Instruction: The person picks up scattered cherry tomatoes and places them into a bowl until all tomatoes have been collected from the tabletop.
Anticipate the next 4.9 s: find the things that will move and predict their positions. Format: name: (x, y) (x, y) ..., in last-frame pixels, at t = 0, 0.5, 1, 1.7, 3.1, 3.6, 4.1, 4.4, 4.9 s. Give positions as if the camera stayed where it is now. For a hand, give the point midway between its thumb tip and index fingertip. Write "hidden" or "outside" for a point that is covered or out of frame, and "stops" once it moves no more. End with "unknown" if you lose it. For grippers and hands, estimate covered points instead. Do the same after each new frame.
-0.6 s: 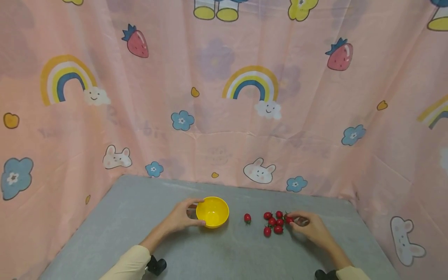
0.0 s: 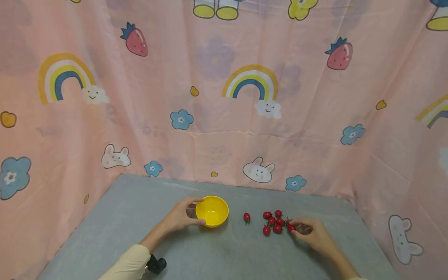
red cherry tomato: (291, 228) (288, 239) (288, 239) (289, 237) (282, 222) (273, 216) (259, 210) (253, 208) (241, 205)
right hand: (295, 227) (298, 231) (297, 236) (290, 235) (286, 219) (277, 214) (264, 209) (258, 207) (245, 204)

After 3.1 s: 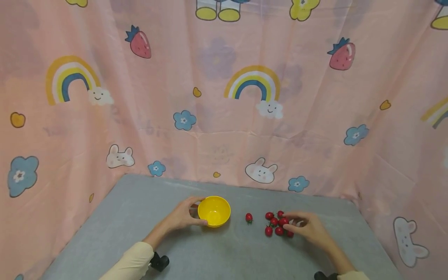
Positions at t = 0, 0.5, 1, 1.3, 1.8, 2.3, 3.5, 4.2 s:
red cherry tomato: (284, 222) (275, 217) (261, 210) (255, 208) (243, 205) (231, 206) (218, 216) (218, 216)
right hand: (288, 219) (279, 215) (266, 209) (260, 207) (247, 204) (236, 205) (276, 205) (296, 223)

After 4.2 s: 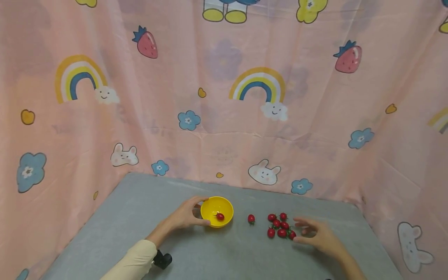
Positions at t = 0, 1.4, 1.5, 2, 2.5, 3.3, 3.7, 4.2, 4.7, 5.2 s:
red cherry tomato: (293, 235) (295, 229) (295, 228) (294, 222) (283, 216) (260, 209) (252, 208) (243, 207) (232, 208) (217, 213)
right hand: (298, 225) (297, 227) (297, 226) (296, 221) (286, 214) (266, 207) (258, 206) (249, 205) (237, 206) (240, 206)

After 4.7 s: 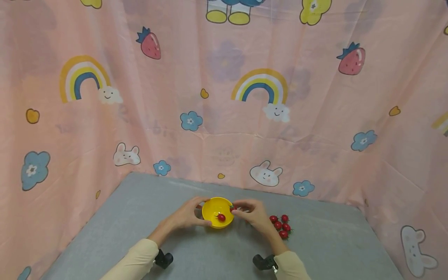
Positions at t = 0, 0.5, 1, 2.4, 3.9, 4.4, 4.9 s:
red cherry tomato: (233, 209) (219, 215) stops
right hand: (239, 207) (241, 207) (262, 209) (297, 230) (285, 235) (289, 234) (291, 230)

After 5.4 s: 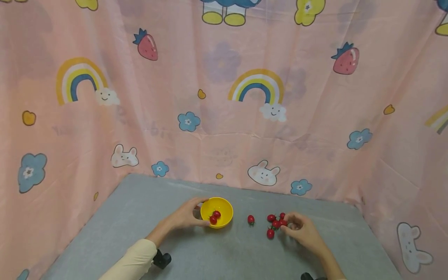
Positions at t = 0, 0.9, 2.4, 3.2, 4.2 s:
red cherry tomato: (283, 223) (262, 212) (227, 210) (218, 212) (218, 212)
right hand: (287, 223) (267, 213) (235, 209) (265, 210) (287, 222)

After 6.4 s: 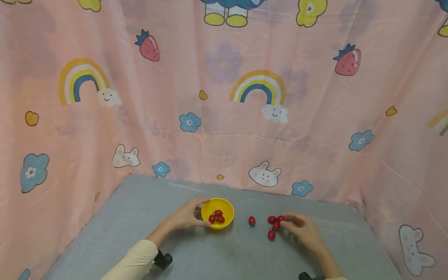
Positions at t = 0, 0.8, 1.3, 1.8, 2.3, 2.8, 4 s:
red cherry tomato: (281, 219) (265, 213) (254, 210) (245, 210) (235, 209) (229, 210) (217, 210)
right hand: (286, 217) (270, 212) (260, 209) (251, 208) (241, 208) (235, 209) (285, 209)

